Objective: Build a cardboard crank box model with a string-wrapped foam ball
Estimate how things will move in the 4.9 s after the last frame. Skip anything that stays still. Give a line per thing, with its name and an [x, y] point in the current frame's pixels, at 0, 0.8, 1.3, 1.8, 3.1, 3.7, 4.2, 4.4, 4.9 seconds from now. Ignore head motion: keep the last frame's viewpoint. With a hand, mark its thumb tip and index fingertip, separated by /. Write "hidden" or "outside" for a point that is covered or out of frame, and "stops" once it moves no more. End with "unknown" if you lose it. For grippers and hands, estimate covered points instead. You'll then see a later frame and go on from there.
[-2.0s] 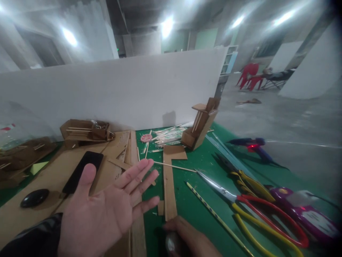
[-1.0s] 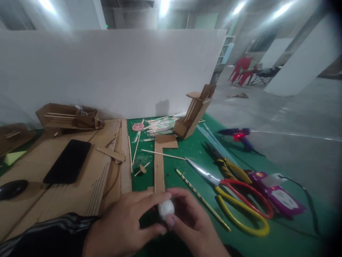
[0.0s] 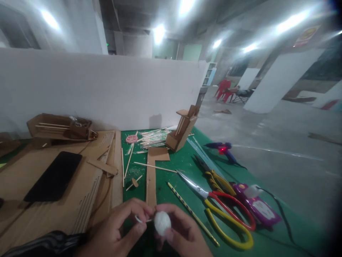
white ball of string: [162, 223] [159, 233] [165, 229] [165, 216] [167, 212] [166, 220] [162, 215] [160, 216] [163, 212]
left hand: [144, 224]/[145, 228] [123, 211]/[126, 216] [134, 210]/[136, 214] [130, 211]/[130, 222] [128, 198]/[129, 202] [127, 207]/[129, 213] [129, 204]/[127, 215] [128, 225]/[130, 235] [131, 216]/[129, 227]
right hand: [165, 230]/[157, 210] [159, 235]/[151, 215] [171, 230]/[158, 218] [168, 213]/[163, 206] [170, 205]/[163, 201] [167, 211]/[163, 206] [166, 207]/[161, 203] [165, 209]/[161, 205] [167, 208]/[164, 201]

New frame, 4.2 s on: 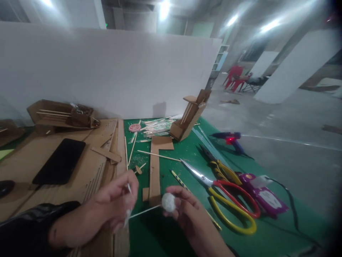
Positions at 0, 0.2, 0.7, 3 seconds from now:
white ball of string: [168, 202] [166, 203] [169, 199] [200, 190]
left hand: [134, 192]/[132, 202] [133, 210]/[136, 219] [136, 204]/[135, 214] [97, 143]/[91, 150]
right hand: [173, 195]/[167, 190] [171, 197]/[167, 192] [174, 196]/[170, 189] [203, 192]/[197, 183]

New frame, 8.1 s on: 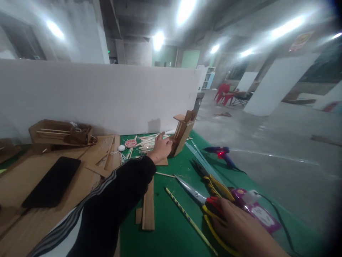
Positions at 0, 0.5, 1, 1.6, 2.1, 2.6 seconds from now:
red and yellow handled scissors: [206, 204] [229, 190] [235, 175] [229, 174] [222, 172] [227, 171]
cardboard crank box with two posts: [182, 133] [182, 135] [178, 139] [177, 134] [173, 140] [173, 134]
long cardboard strip: [149, 200] [149, 200] [143, 201] [134, 202] hidden hidden
flat cardboard rectangle: [162, 161] [162, 161] [164, 171] [164, 173] [166, 187] [170, 210]
thin wooden stick: [163, 174] [163, 174] [162, 180] [156, 183] [155, 221] [155, 221]
left hand: [175, 141]/[173, 136] [178, 143]/[177, 139] [173, 143]/[176, 143] [165, 131]/[175, 128] [149, 150]/[165, 147] [142, 151]/[161, 147]
right hand: [215, 216]/[213, 204] [216, 202]/[222, 196] [212, 189]/[219, 170] unknown

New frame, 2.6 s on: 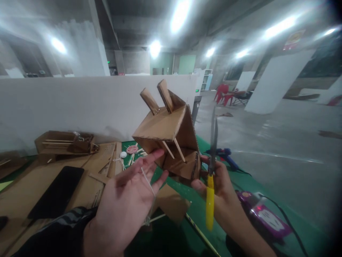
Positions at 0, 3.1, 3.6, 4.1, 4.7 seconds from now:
red and yellow handled scissors: [211, 173] hidden hidden [185, 119] [162, 125]
cardboard crank box with two posts: [170, 139] [151, 169] [147, 170] [145, 172] [148, 175]
left hand: [140, 158]/[156, 153] [151, 191]/[142, 158] [144, 188]/[130, 150] [138, 178]/[134, 147] [142, 180]/[137, 147]

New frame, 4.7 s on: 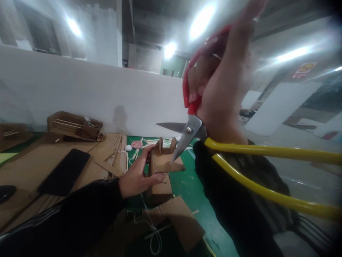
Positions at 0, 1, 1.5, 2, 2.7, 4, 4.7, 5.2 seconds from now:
red and yellow handled scissors: [197, 129] [194, 128] [193, 128] [191, 129] [189, 129] [188, 125] [186, 126] [184, 129]
left hand: [165, 175]/[159, 144] [162, 173]/[157, 144] [163, 174]/[157, 144] [163, 174]/[157, 145] [164, 176]/[158, 146] [158, 172]/[153, 143] [162, 173]/[154, 143] [164, 174]/[157, 143]
right hand: outside/[208, 68] outside/[209, 56] [234, 6]/[201, 66] unknown

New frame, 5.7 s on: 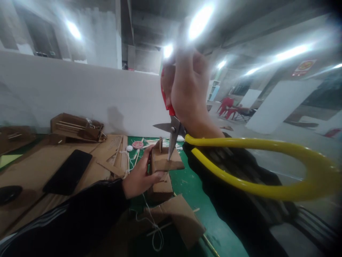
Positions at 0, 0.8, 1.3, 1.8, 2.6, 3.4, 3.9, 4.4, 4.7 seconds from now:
red and yellow handled scissors: [177, 128] [175, 131] [177, 127] [178, 129] [178, 133] [166, 139] [172, 146] [176, 152] [174, 148]
left hand: [163, 172]/[156, 142] [162, 170]/[155, 141] [156, 162]/[157, 140] [156, 164]/[156, 142] [157, 167]/[160, 144] [154, 165]/[159, 148] [166, 176]/[155, 146] unknown
right hand: [193, 3]/[170, 72] [177, 16]/[166, 77] outside/[176, 73] unknown

